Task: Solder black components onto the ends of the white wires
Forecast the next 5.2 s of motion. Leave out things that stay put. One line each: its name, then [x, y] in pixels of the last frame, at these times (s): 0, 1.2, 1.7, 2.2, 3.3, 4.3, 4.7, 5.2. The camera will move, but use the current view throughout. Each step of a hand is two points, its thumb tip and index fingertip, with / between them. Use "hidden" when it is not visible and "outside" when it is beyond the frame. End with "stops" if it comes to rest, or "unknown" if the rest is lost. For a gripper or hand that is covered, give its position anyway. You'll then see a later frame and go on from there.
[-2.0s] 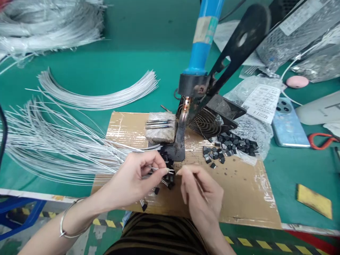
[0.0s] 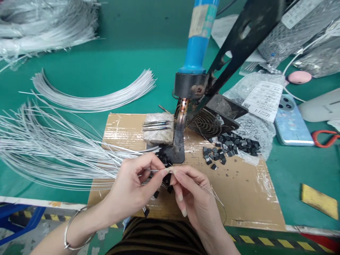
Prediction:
thin silver solder wire: [208, 191] [207, 192] [207, 193] [203, 190] [206, 186] [205, 191] [250, 197] [260, 202]
small black component: [214, 166] [214, 166] [214, 166] [214, 166] [214, 166] [214, 166] [213, 167] [222, 165]
left hand: [166, 171]/[163, 180] [168, 172]/[164, 179] [167, 170]/[163, 177] [165, 169]/[163, 176] [166, 173]/[164, 184] [166, 167]/[165, 176] [164, 167]/[165, 171] [167, 168]/[166, 172]
right hand: [175, 169]/[170, 177] [186, 168]/[173, 167] [185, 169]/[173, 169] [175, 173]/[170, 170] [176, 175]/[174, 182] [181, 172]/[173, 172] [216, 171]/[214, 167] [222, 169]/[223, 170]

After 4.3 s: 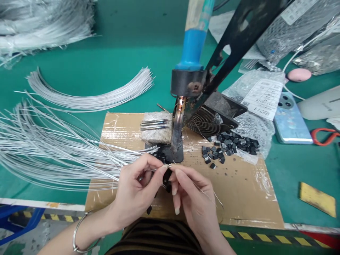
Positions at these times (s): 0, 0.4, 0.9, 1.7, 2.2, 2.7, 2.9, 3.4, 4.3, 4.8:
pair of white wires: [151, 170] [150, 167] [151, 169] [153, 166] [154, 171] [156, 172] [156, 172] [155, 165] [154, 158] [154, 158]
thin silver solder wire: [203, 191] [248, 197] [258, 201] [217, 188] [210, 189] [207, 188] [207, 188] [204, 181] [208, 191] [209, 190]
small black component: [212, 166] [212, 166] [220, 165] [183, 170] [175, 168] [175, 169] [175, 169] [175, 163] [174, 155] [175, 155]
left hand: [163, 167]/[163, 176] [162, 167]/[163, 171] [165, 168]/[164, 172] [166, 168]/[166, 171] [168, 170]/[170, 176] [171, 172]/[169, 179] [171, 172]/[169, 179] [168, 163]/[167, 170] [168, 156]/[166, 162] [168, 155]/[166, 161]
right hand: [179, 172]/[171, 172] [214, 170]/[213, 166] [220, 168]/[222, 169] [184, 166]/[185, 167] [177, 166]/[178, 171] [175, 167]/[177, 171] [176, 167]/[177, 172] [203, 173]/[196, 172] [187, 169]/[192, 183] [187, 168]/[193, 183]

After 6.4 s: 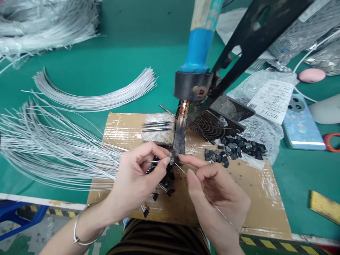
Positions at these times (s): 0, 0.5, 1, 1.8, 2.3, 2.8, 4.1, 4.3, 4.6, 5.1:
thin silver solder wire: [209, 200] [209, 202] [208, 201] [206, 200] [205, 201] [203, 205] stops
right hand: [187, 174]/[192, 189] [186, 174]/[190, 188] [186, 175]/[191, 189] [186, 174]/[189, 189] [186, 175]/[188, 190] [183, 173]/[185, 187] [183, 173]/[184, 184] stops

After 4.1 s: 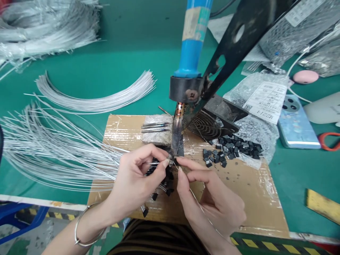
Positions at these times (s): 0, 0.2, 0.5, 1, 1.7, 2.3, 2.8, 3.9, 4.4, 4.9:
pair of white wires: [153, 164] [153, 164] [153, 164] [153, 164] [152, 164] [143, 156] hidden hidden hidden hidden
thin silver solder wire: [199, 203] [199, 204] [199, 203] [198, 203] [223, 201] [221, 187] [215, 183] [219, 185] [218, 184] [232, 204]
small black component: [174, 162] [174, 162] [174, 163] [174, 162] [170, 163] [160, 152] hidden hidden hidden hidden
pair of white wires: hidden hidden hidden hidden hidden hidden hidden [117, 105] [116, 99] [104, 142]
left hand: [168, 162]/[167, 168] [168, 162]/[167, 168] [167, 163]/[167, 168] [167, 163]/[166, 169] [164, 164]/[163, 169] [152, 155]/[154, 155] [122, 188]/[132, 199] [125, 107]/[124, 106] [123, 100]/[119, 101] [109, 143]/[103, 150]
right hand: [181, 172]/[182, 183] [181, 172]/[181, 182] [181, 172]/[182, 183] [181, 172]/[180, 182] [203, 168]/[197, 174] [231, 177]/[199, 179] [220, 175]/[195, 178] [227, 176]/[198, 177] [221, 175]/[198, 177] [215, 178]/[199, 183]

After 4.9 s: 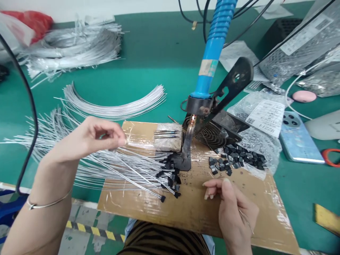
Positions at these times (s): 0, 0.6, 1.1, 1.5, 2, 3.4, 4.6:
thin silver solder wire: [238, 209] [216, 202] [213, 208] [227, 195] [213, 199] [212, 194] [217, 197]
pair of white wires: [125, 142] [155, 176] [169, 180] [164, 173] [164, 171] [166, 174] [166, 175]
left hand: [129, 144]/[124, 149] [150, 171]/[144, 182] [176, 184]/[179, 188] [179, 174]/[173, 181] [178, 173]/[175, 178] [175, 174]/[176, 182] [174, 175]/[175, 183]
right hand: [222, 183]/[206, 188] [185, 186]/[188, 201] [187, 186]/[187, 197] [206, 175]/[202, 188] [189, 178]/[179, 176] [188, 177]/[183, 179] [188, 175]/[181, 181]

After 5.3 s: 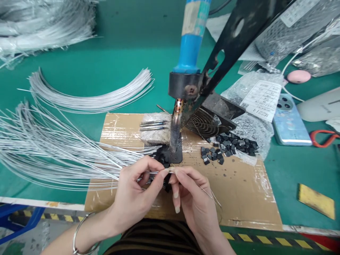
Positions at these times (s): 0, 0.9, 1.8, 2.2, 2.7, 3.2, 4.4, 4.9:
thin silver solder wire: [208, 191] [202, 193] [203, 188] [203, 189] [204, 191] [205, 191] [263, 205] [223, 196]
small black component: [221, 161] [221, 161] [221, 161] [221, 161] [221, 161] [221, 161] [222, 163] [187, 174]
left hand: [163, 171]/[163, 180] [164, 169]/[162, 177] [164, 171]/[163, 180] [164, 171]/[163, 179] [164, 170]/[164, 178] [164, 168]/[164, 177] [163, 168]/[163, 173] [163, 168]/[163, 173]
right hand: [177, 170]/[172, 180] [172, 172]/[168, 173] [175, 173]/[171, 179] [176, 172]/[170, 178] [176, 171]/[170, 175] [176, 171]/[171, 175] [224, 165]/[229, 166] [188, 175]/[186, 172]

